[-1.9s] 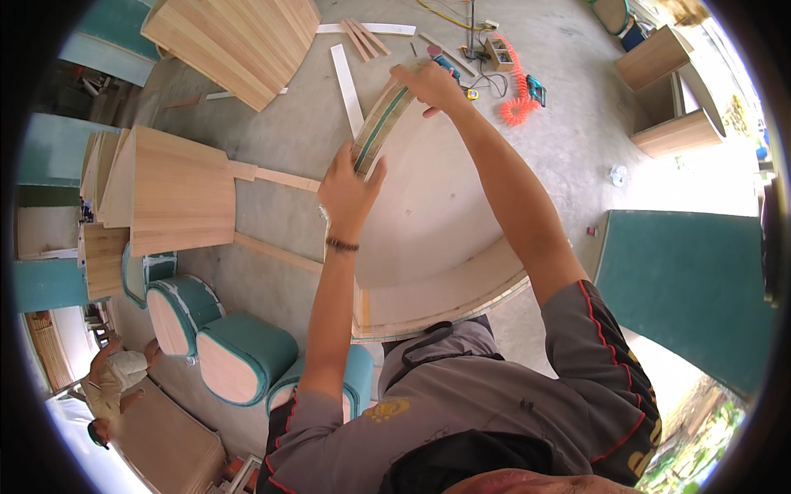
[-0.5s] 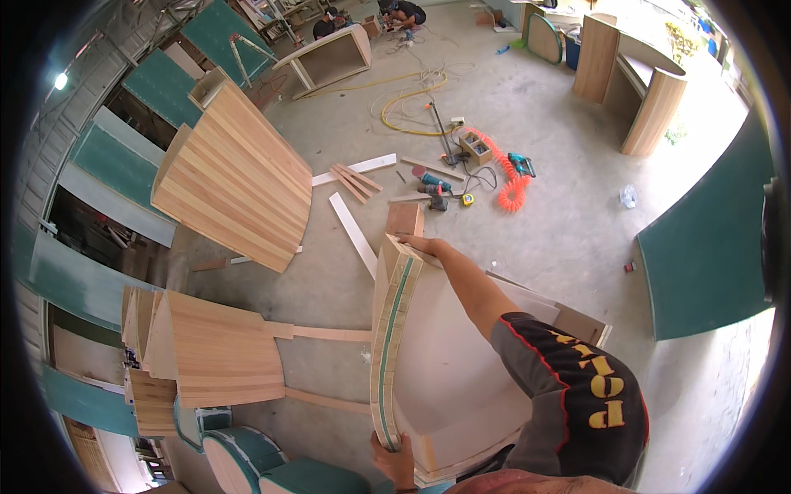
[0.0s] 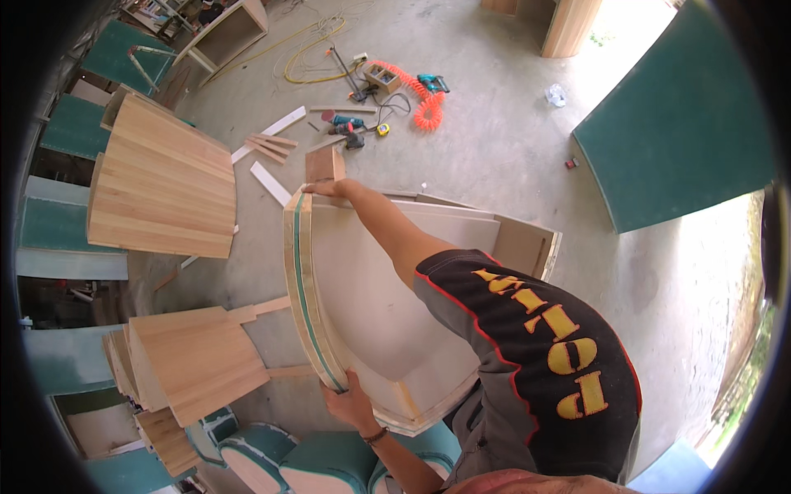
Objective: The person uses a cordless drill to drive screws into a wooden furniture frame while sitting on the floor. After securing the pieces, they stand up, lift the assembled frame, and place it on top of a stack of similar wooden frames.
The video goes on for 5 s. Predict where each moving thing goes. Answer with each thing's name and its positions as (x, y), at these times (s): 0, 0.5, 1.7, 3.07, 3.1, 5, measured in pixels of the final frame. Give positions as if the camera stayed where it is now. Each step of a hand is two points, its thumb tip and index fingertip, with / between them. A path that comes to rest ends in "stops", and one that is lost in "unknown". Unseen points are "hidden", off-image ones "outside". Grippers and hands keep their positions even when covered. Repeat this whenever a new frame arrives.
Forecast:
curved wooden cabinet frame with green-striped rim: (395, 303) (417, 294) (431, 54) outside outside outside
left hand: (353, 373)/(328, 373) (363, 366)/(336, 360) (357, 84)/(337, 72) outside outside outside

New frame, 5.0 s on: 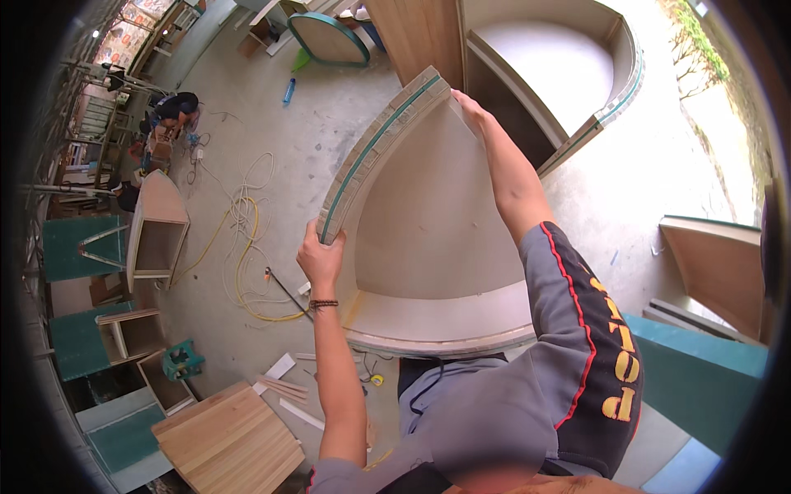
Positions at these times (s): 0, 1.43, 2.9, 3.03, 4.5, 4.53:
curved wooden cabinet frame with green-striped rim: (426, 222) (435, 146) (432, 116) (435, 116) (455, 110) (454, 111)
left hand: (343, 232)/(322, 222) (358, 100)/(335, 89) (357, 103)/(333, 105) (356, 103)/(333, 106) (360, 90)/(337, 95) (359, 91)/(336, 94)
right hand: (449, 88)/(441, 97) (439, 257)/(454, 229) (519, 189)/(513, 179) (520, 189)/(516, 185) (506, 175)/(506, 175) (505, 175)/(505, 175)

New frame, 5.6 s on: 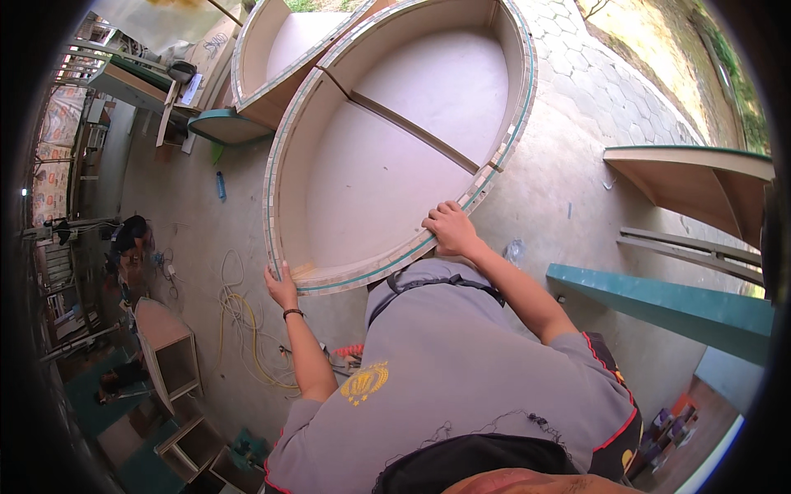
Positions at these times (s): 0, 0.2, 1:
curved wooden cabinet frame with green-striped rim: (365, 191) (359, 188) (340, 236)
left hand: (284, 264)/(266, 265) (291, 287)/(271, 291) (435, 356)/(441, 359)
right hand: (439, 239)/(431, 230) (440, 238)/(429, 227) (405, 254)/(391, 239)

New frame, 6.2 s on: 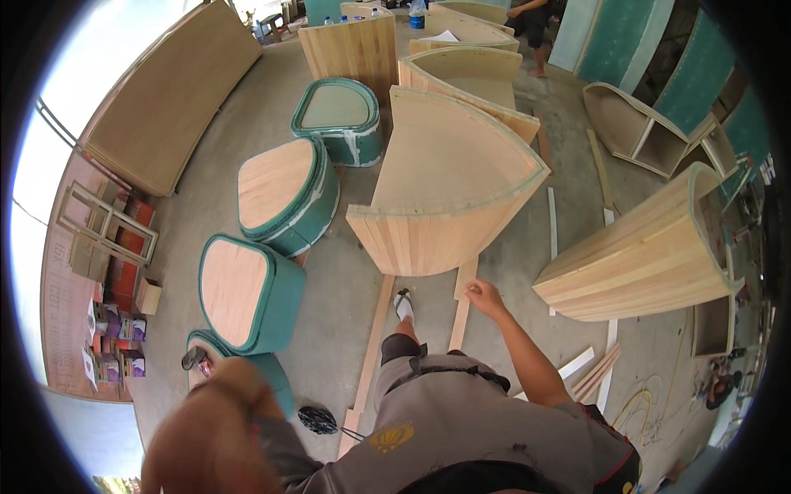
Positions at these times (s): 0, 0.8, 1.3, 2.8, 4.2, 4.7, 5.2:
curved wooden cabinet frame with white-edged shelf: (445, 185) (445, 185) (457, 198) (460, 201) (461, 256) (465, 255) (472, 261)
left hand: (240, 468)/(193, 447) (447, 191)/(455, 183) (331, 302)/(332, 309) (377, 243)/(371, 239) (391, 330)/(374, 326) (392, 235)/(384, 240) (397, 213)/(402, 223)
right hand: (467, 292)/(469, 289) (440, 182)/(442, 181) (390, 125)/(400, 125) (451, 125)/(455, 103) (472, 176)/(477, 146) (472, 175)/(481, 157) (481, 195)/(489, 184)

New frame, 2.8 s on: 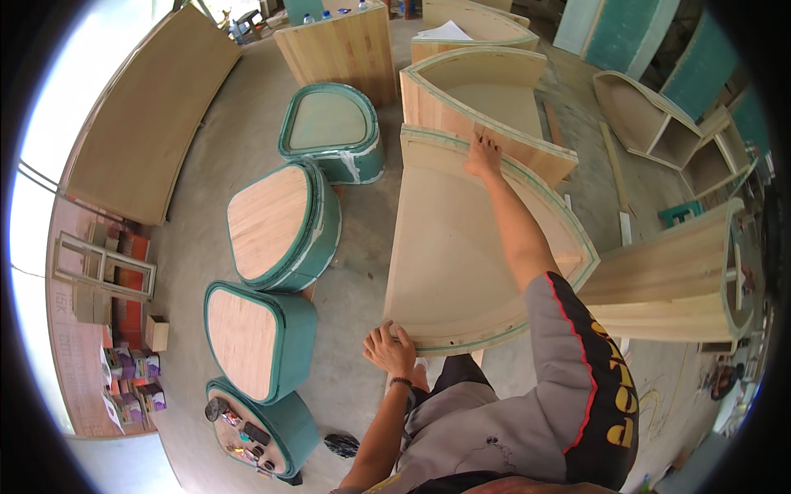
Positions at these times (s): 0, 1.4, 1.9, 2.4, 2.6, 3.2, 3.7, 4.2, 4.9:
curved wooden cabinet frame with white-edged shelf: (482, 247) (483, 306) (488, 304) (494, 309) (471, 304) (488, 335) (473, 388) (467, 415) (412, 436)
left hand: (398, 329)/(391, 324) (416, 392)/(397, 384) (410, 299)/(400, 297) (413, 272)/(418, 274) (405, 274)/(414, 271) (416, 343)/(418, 334) (397, 431)/(402, 414) (397, 469)/(405, 451) outside/(402, 479)
right hand: (471, 162)/(476, 132) (506, 250)/(512, 211) (506, 250)/(517, 225) (517, 278)/(525, 262) (512, 279)/(518, 262) (556, 351)/(559, 332) (535, 411)/(535, 396) (490, 433)/(481, 417) (351, 458)/(334, 451)

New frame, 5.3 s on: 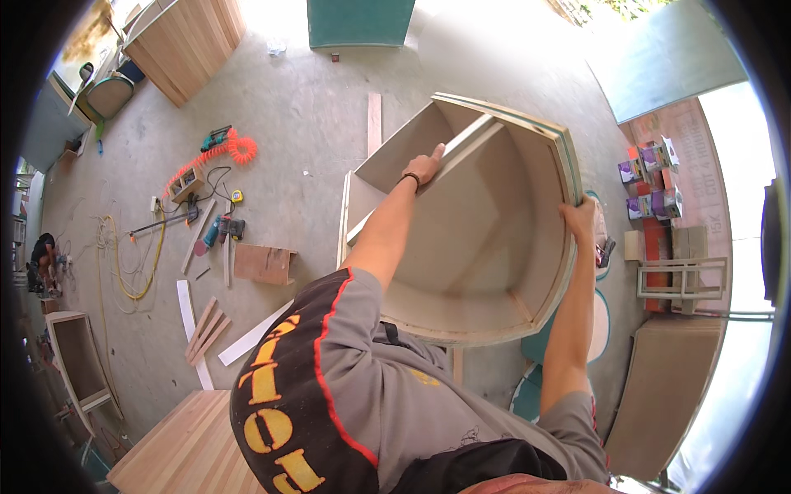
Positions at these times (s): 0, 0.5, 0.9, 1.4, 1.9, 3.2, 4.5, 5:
curved wooden cabinet frame with white-edged shelf: (467, 222) (468, 177) (472, 179) (450, 157) (442, 157) (442, 181) (425, 256) (422, 253)
left hand: (441, 146)/(426, 162) (417, 113)/(408, 131) (420, 122)/(411, 139) (400, 106)/(396, 124) (359, 200)/(343, 207) (404, 203)/(399, 209) (457, 326)/(447, 324) (443, 341)/(432, 338)
right hand: (563, 209)/(571, 202) (542, 129)/(545, 119) (541, 129)/(545, 118) (513, 102)/(516, 92) (506, 91)/(510, 85) (490, 130)/(484, 103) (453, 329)/(460, 309) (438, 341)/(444, 324)

